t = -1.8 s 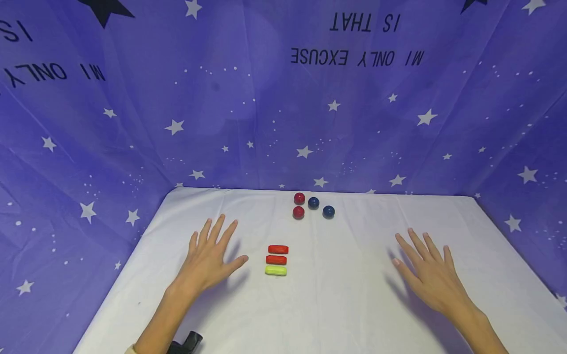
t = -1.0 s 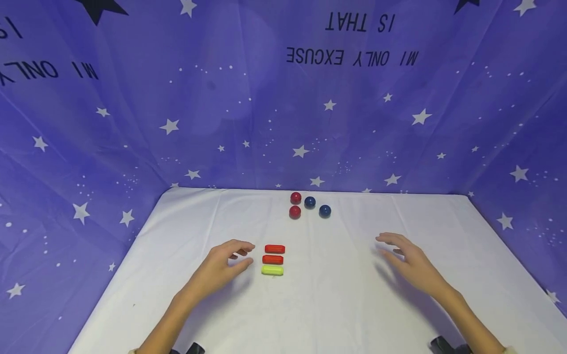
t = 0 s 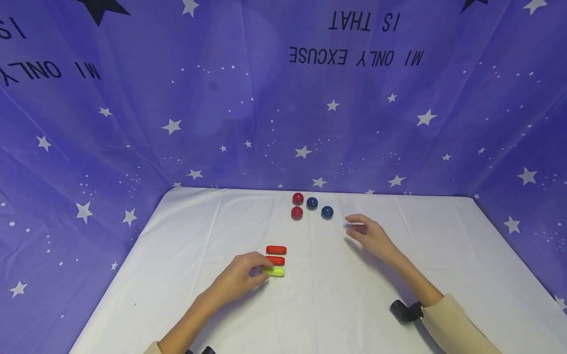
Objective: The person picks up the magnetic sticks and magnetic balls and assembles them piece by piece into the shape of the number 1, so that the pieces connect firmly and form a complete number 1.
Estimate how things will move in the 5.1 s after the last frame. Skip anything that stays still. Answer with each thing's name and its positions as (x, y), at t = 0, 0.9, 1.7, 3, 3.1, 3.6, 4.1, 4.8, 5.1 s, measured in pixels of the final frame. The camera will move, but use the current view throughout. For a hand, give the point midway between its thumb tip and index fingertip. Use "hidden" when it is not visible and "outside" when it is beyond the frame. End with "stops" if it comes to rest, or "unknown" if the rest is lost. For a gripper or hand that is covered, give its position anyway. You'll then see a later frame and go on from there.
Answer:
yellow magnetic stick: (275, 271) (277, 274) (279, 276) (316, 259) (318, 256) (321, 244) (322, 242) (324, 237) (325, 235)
left hand: (268, 274) (274, 276) (278, 279) (318, 261) (319, 258) (322, 246) (321, 243) (324, 240) (326, 237)
right hand: (346, 226) (330, 213) stops

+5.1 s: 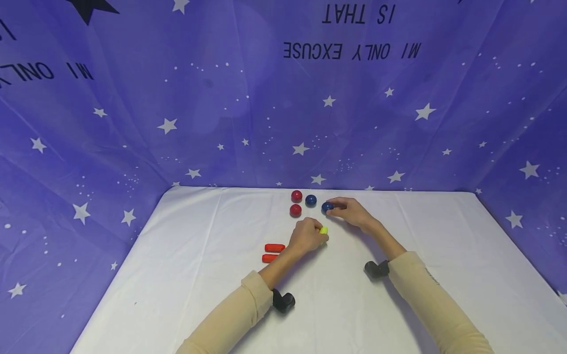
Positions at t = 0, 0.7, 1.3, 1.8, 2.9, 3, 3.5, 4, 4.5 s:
yellow magnetic stick: (323, 233) (327, 225) (332, 221) stops
left hand: (324, 234) (327, 225) (332, 219) (332, 218) (329, 214) (325, 210) (309, 200) (305, 199) (298, 204)

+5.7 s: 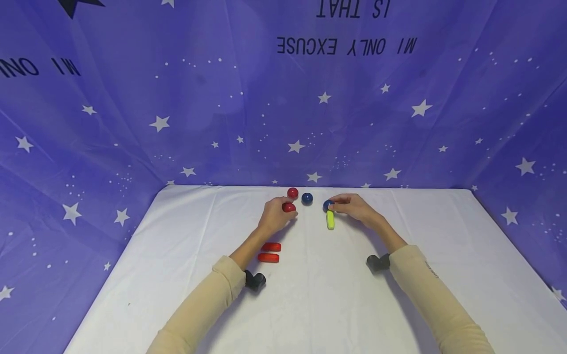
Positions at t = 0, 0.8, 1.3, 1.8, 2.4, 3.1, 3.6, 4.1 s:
red magnetic ball: (289, 207) (320, 220) (329, 229) stops
left hand: (293, 207) (323, 221) (332, 230) (335, 231) (335, 231) (329, 231) stops

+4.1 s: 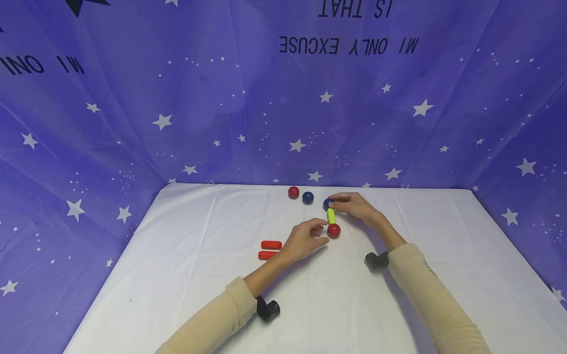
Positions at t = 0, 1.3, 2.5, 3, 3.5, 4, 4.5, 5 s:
red magnetic stick: (268, 256) (268, 256) (268, 256) (270, 256) (274, 257) (319, 252) (334, 245) (335, 245)
left hand: (327, 232) (331, 230) (272, 255) (271, 257) (275, 258) (318, 251) (333, 244) (334, 243)
right hand: (328, 202) (336, 209) (334, 229) stops

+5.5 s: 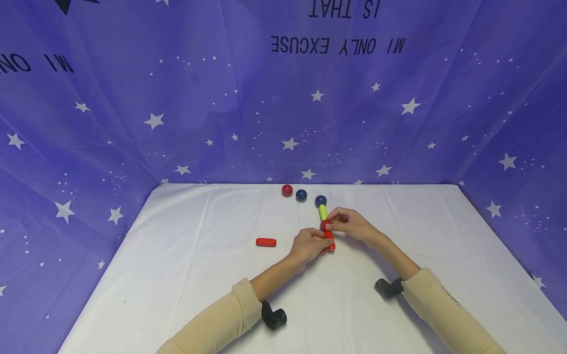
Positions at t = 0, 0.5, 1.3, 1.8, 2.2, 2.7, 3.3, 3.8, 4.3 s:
blue magnetic ball: (301, 195) (301, 195) (301, 195) (301, 195) (302, 195) (304, 198) (314, 209) (322, 237) (329, 257)
left hand: (329, 241) (319, 228) (299, 196) (300, 193) (302, 194) (304, 197) (314, 211) (323, 239) (331, 259)

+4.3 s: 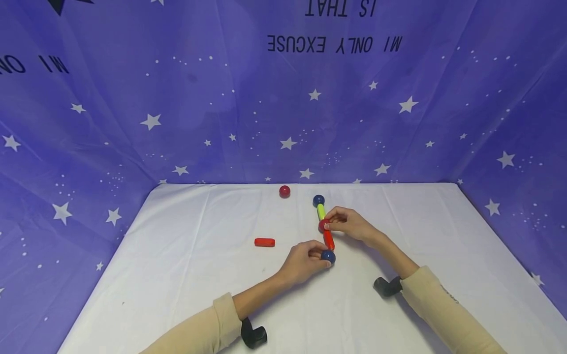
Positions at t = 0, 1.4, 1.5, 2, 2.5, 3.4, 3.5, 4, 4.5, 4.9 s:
red magnetic stick: (265, 242) (265, 242) (265, 242) (265, 242) (265, 242) (273, 240) (277, 243) (303, 261) (325, 277) (332, 275)
left hand: (329, 259) (331, 259) (330, 259) (312, 252) (271, 236) (274, 245) (279, 248) (304, 266) (325, 281) (332, 280)

